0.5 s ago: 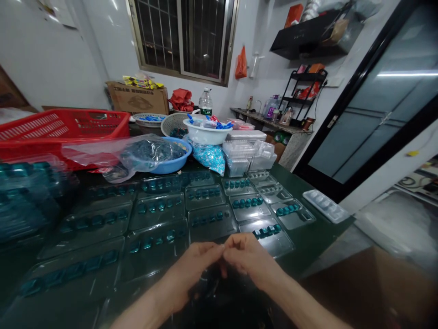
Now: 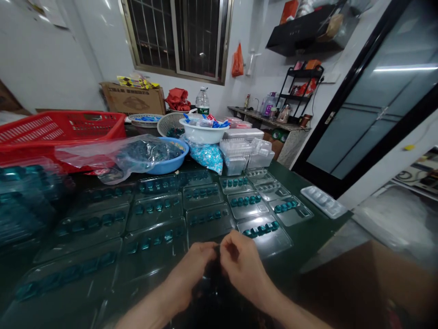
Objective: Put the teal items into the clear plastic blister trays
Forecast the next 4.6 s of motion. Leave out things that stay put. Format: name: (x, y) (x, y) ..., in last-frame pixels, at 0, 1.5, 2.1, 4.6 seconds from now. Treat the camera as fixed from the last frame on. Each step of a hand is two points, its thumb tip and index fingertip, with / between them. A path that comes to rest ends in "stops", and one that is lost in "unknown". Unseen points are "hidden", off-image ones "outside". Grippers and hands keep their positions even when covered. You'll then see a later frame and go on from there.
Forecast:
bunch of teal plastic pieces: (211, 279) (240, 262) (255, 253) (223, 232)
small teal plastic piece: hidden (257, 237) (275, 229) (299, 196)
left hand: (217, 255)/(225, 259) (248, 234)/(249, 248) (268, 229)/(270, 245) (231, 217)/(234, 220)
right hand: (226, 249)/(224, 256) (251, 244)/(248, 243) (270, 241)/(272, 236) (301, 196)/(301, 191)

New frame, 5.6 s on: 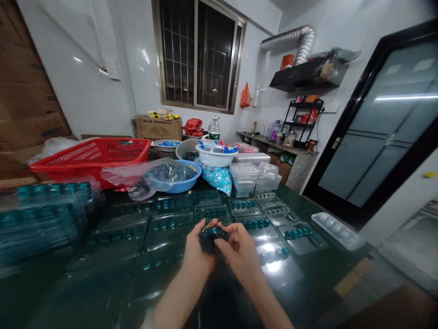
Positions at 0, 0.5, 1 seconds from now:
bunch of teal plastic pieces: (212, 238) (214, 244) (219, 255)
left hand: (209, 220)/(215, 221) (215, 223)/(220, 226) (226, 234)/(227, 239)
right hand: (222, 240)/(225, 234) (231, 237)/(232, 238) (234, 238)/(232, 238)

